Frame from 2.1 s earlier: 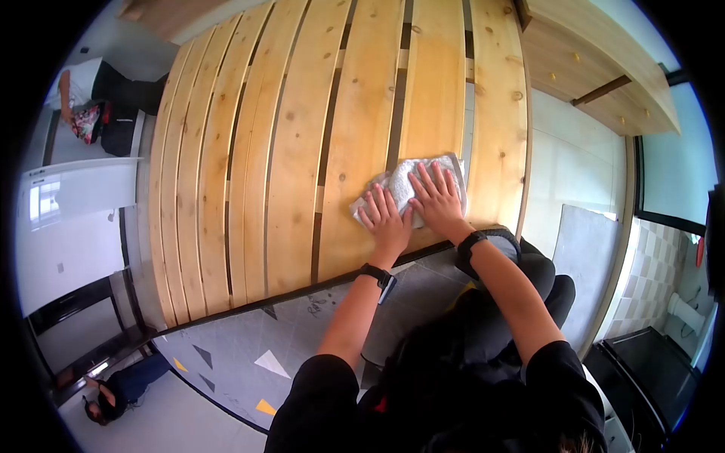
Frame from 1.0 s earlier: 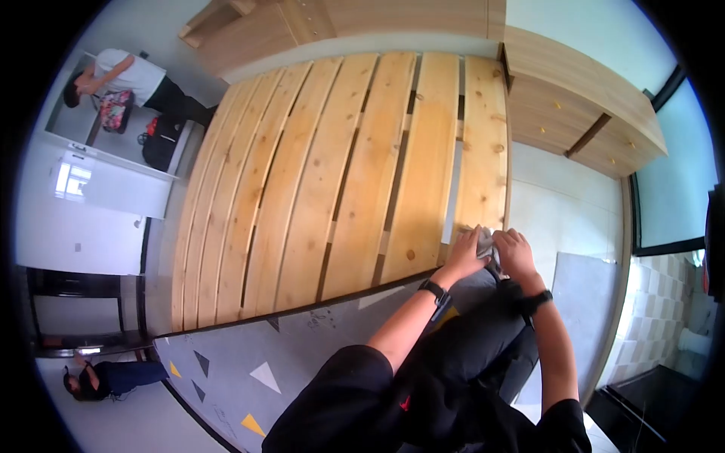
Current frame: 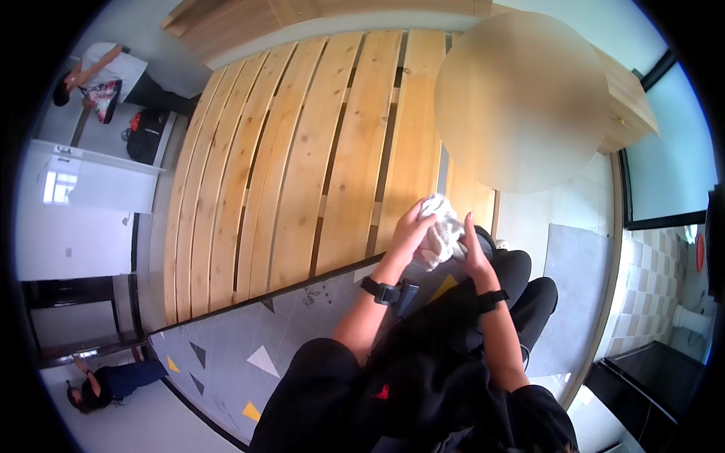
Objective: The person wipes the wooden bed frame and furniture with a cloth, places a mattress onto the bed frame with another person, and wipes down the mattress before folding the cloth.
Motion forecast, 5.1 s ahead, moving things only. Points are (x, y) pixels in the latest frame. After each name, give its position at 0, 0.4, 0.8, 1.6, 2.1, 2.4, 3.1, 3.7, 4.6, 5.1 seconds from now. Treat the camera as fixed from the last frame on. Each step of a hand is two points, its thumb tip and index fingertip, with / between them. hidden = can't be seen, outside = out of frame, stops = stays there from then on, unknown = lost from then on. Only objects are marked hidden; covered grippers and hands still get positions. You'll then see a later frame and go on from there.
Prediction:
white cleaning cloth: (441, 231) (427, 161) (432, 202) (409, 188) (403, 184) (404, 178) (484, 215) (473, 152) stops
left hand: (433, 212)/(432, 200) (404, 178)/(395, 170) (414, 224)/(408, 221) (399, 220)/(390, 214) (403, 194)/(394, 179) (410, 198)/(401, 183) (471, 211)/(473, 196) (465, 155)/(468, 146) (467, 206)/(472, 195) (462, 150)/(465, 142)
right hand: (464, 210)/(438, 216) (447, 162)/(458, 140) (447, 224)/(445, 209) (441, 211)/(426, 202) (418, 193)/(416, 172) (415, 195)/(406, 178) (490, 208)/(484, 195) (480, 156)/(479, 144) (475, 214)/(475, 201) (479, 151)/(475, 139)

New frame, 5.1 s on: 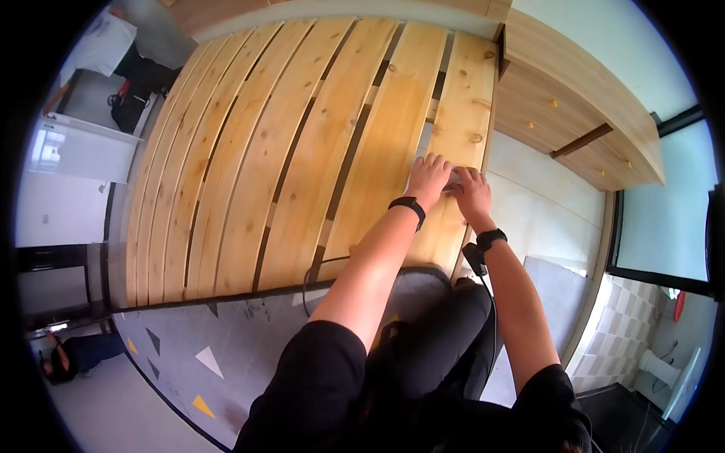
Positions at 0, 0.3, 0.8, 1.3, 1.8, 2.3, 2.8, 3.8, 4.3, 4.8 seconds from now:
white cleaning cloth: (453, 180) (451, 179) (434, 257) (415, 254) (424, 253) (460, 190) (434, 234) (447, 208) (439, 217) (429, 253)
left hand: (438, 182)/(444, 172) (440, 177)/(443, 172) (419, 252)/(425, 244) (399, 252)/(399, 234) (406, 246)/(398, 234) (418, 212)/(422, 205) (422, 225)/(415, 200) (440, 202)/(443, 188) (434, 225)/(435, 214) (420, 263)/(422, 254)
right hand: (458, 186)/(458, 171) (455, 191)/(457, 171) (438, 261)/(437, 243) (431, 266)/(431, 244) (439, 262)/(442, 242) (484, 229)/(488, 220) (445, 244)/(461, 210) (457, 201)/(457, 188) (450, 237)/(447, 209) (446, 260)/(437, 249)

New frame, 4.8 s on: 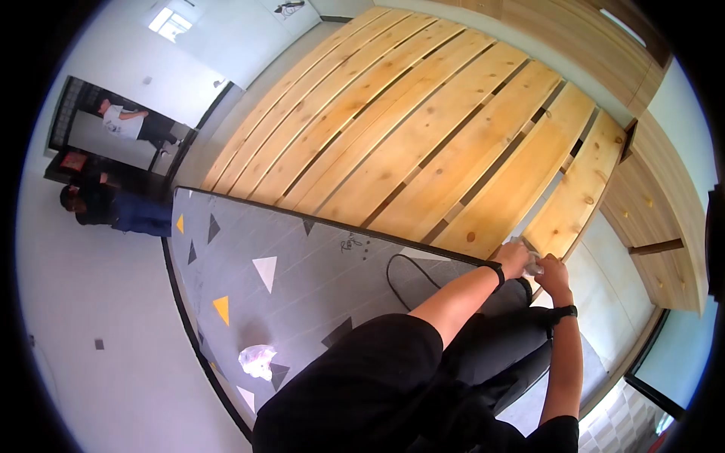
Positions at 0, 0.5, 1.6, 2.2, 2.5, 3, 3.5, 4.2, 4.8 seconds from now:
white cleaning cloth: (531, 263) (538, 280) (550, 259) (544, 249) (547, 248) (534, 238) (529, 249) (532, 247) (553, 268)
left hand: (521, 268)/(525, 261) (526, 275)/(521, 265) (541, 235)/(546, 221) (527, 243)/(533, 241) (538, 232)/(543, 228) (520, 244)/(521, 246) (519, 263)/(525, 260) (524, 260)/(531, 256) (565, 247)/(567, 240)
right hand: (541, 274)/(538, 263) (531, 278)/(533, 271) (573, 252)/(580, 246) (554, 283)/(554, 267) (558, 270)/(566, 246) (540, 260)/(538, 247) (535, 276)/(535, 262) (534, 273)/(534, 263) (552, 277)/(566, 262)

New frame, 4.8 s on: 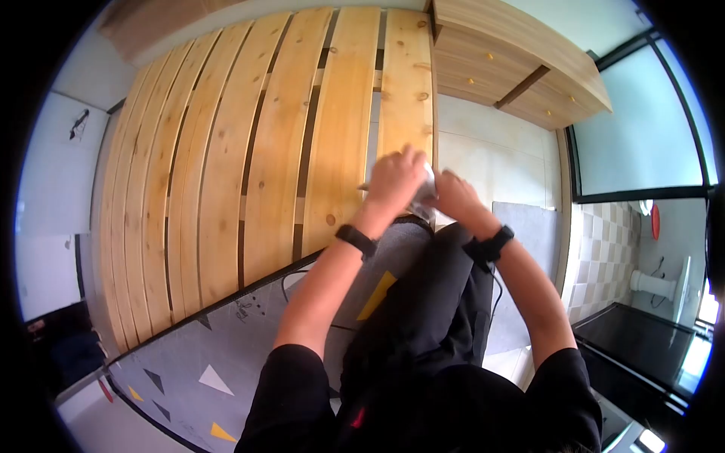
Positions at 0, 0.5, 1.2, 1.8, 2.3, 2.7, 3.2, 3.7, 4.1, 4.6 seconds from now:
white cleaning cloth: (424, 193) (412, 157) (412, 172) (425, 144) (457, 198) (523, 195) (579, 58) (524, 17) (481, 1) (507, 3)
left hand: (420, 165)/(416, 158) (385, 173)/(388, 164) (398, 183)/(404, 165) (418, 146)/(422, 133) (452, 198)/(459, 186) (525, 196)/(521, 185) (567, 47)/(544, 42) (520, 17)/(518, 11) (479, 8)/outside (516, 15)/(507, 3)
right hand: (430, 200)/(433, 175) (442, 185)/(436, 175) (433, 187)/(427, 172) (436, 155)/(434, 139) (467, 202)/(463, 194) (529, 211)/(526, 208) (600, 81)/(598, 74) (538, 24)/(532, 16) (488, 6)/(484, 0) (524, 16)/(520, 10)

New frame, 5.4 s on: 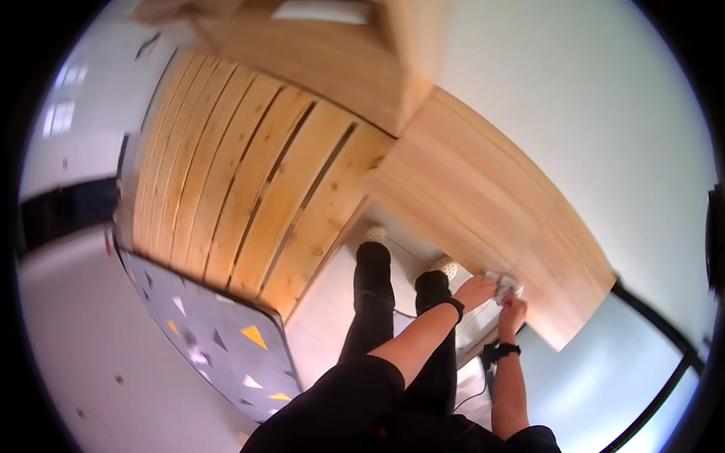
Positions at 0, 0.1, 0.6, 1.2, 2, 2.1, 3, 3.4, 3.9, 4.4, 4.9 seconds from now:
white cleaning cloth: (505, 288) (461, 289) (205, 301) (154, 303) (188, 366) (186, 365) (213, 347) (217, 334) (194, 322) (204, 306) (215, 333)
left hand: (481, 296)/(483, 292) (456, 289)/(457, 286) (263, 255)/(279, 254) (206, 278)/(216, 263) (225, 361)/(232, 360) (229, 362)/(235, 361) (249, 354)/(246, 350) (257, 342)/(252, 342) (216, 316)/(218, 316) (242, 314)/(239, 310) (255, 341)/(256, 336)
right hand: (500, 305)/(498, 301) (473, 307)/(470, 308) (249, 272)/(250, 274) (206, 293)/(192, 266) (195, 309)/(205, 308) (189, 308)/(199, 305) (238, 306)/(239, 296) (245, 324)/(239, 319) (209, 298)/(210, 293) (236, 302)/(231, 300) (243, 326)/(245, 320)

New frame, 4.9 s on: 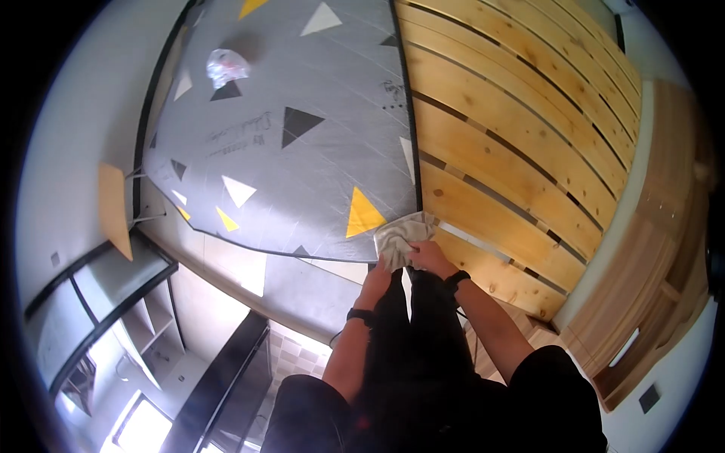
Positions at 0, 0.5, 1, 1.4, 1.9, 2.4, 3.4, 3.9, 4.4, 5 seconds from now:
white cleaning cloth: (401, 239) (267, 294) (165, 367) (150, 367) (130, 349) (107, 288) (108, 212) stops
left hand: (385, 269)/(380, 254) (282, 311)/(280, 287) (179, 364)/(174, 354) (157, 355)/(163, 347) (137, 347)/(139, 338) (108, 282)/(114, 278) (120, 218)/(122, 218) (122, 209)/(122, 212) (149, 258)/(155, 256) (196, 270)/(198, 267)
right hand: (407, 255)/(407, 244) (314, 280)/(312, 265) (178, 342)/(178, 336) (156, 354)/(158, 350) (135, 328)/(136, 330) (107, 269)/(107, 269) (127, 271)/(131, 268) (156, 317)/(160, 315) (194, 346)/(196, 343) (259, 379)/(262, 372)

